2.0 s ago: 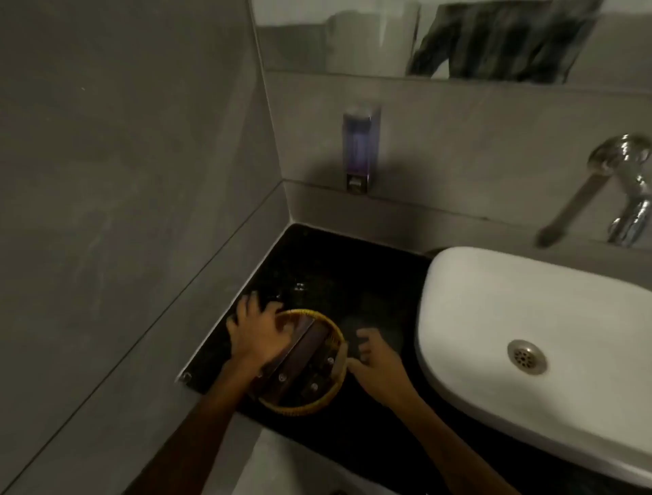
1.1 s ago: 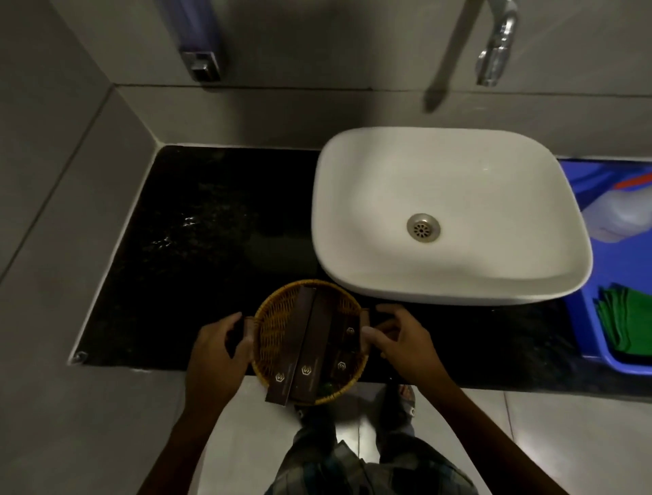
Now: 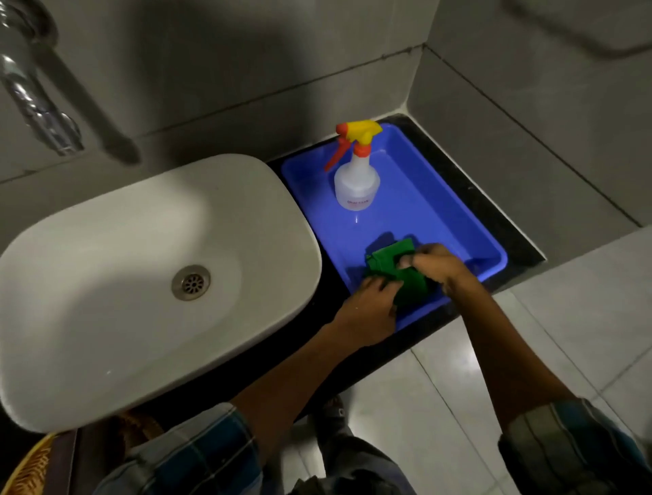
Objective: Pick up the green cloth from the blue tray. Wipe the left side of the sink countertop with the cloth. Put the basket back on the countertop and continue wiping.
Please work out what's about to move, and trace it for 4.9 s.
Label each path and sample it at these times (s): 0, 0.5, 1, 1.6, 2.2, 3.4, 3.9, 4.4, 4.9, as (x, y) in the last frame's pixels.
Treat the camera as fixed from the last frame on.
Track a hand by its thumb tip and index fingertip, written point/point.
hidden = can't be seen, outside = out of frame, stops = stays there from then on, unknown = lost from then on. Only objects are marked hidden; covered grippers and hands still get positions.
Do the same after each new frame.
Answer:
round wicker basket with brown boxes: (81, 464) (81, 464) (81, 464) (81, 464) (81, 464) (81, 464) (81, 464) (81, 464) outside
folded green cloth: (397, 272) (98, 399) outside outside outside outside outside outside outside
left hand: (388, 307)/(395, 280) (146, 381)/(127, 334) outside outside outside outside (30, 396)/(19, 364) outside outside
right hand: (400, 264)/(406, 264) (184, 341)/(184, 314) outside (1, 351)/(27, 321) (0, 349)/(24, 320) (8, 351)/(25, 324) outside (98, 457)/(96, 445) outside

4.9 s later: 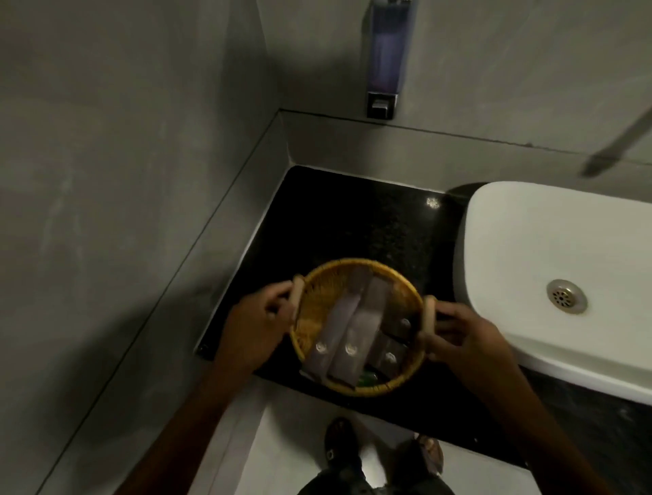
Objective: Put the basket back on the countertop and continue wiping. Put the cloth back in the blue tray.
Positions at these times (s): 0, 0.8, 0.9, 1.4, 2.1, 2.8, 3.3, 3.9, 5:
round wicker basket with brown boxes: (359, 326) (307, 234) stops
folded green cloth: (371, 291) (366, 289) (365, 297) (402, 276) (412, 232) (546, 436) (542, 435) (531, 415) (401, 304)
left hand: (294, 285)/(296, 284) (297, 286)/(303, 278) (290, 313)/(294, 300) (282, 315)/(279, 294) (351, 330)/(353, 303) (409, 362)/(412, 349) (534, 437)/(504, 413) (514, 406)/(487, 374) (311, 254)/(304, 232)
right hand: (412, 336)/(418, 308) (335, 289)/(351, 267) (330, 307)/(344, 280) (367, 290)/(375, 271) (387, 233)/(396, 220) (514, 421)/(536, 402) (561, 448)/(555, 430) (556, 441)/(542, 414) (365, 261)/(379, 242)

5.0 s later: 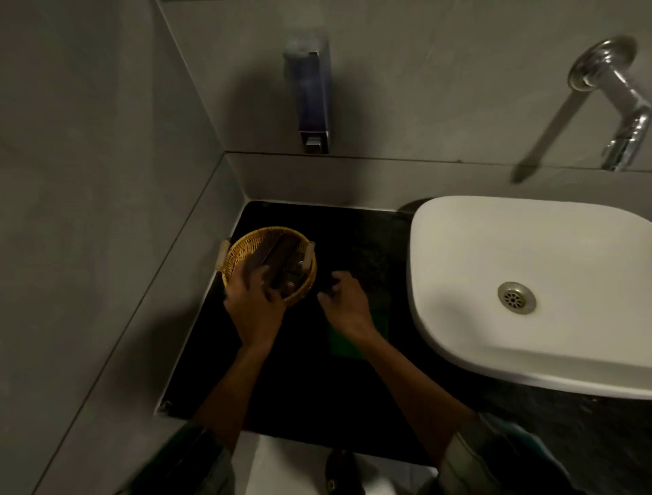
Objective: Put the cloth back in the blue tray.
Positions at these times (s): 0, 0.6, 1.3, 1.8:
folded green cloth: (359, 329) (351, 326) (404, 408) outside
left hand: (267, 290)/(258, 270) (285, 297)/(281, 290) (383, 406)/(384, 380) outside
right hand: (318, 291)/(332, 270) (329, 312)/(344, 284) (401, 410)/(410, 377) outside

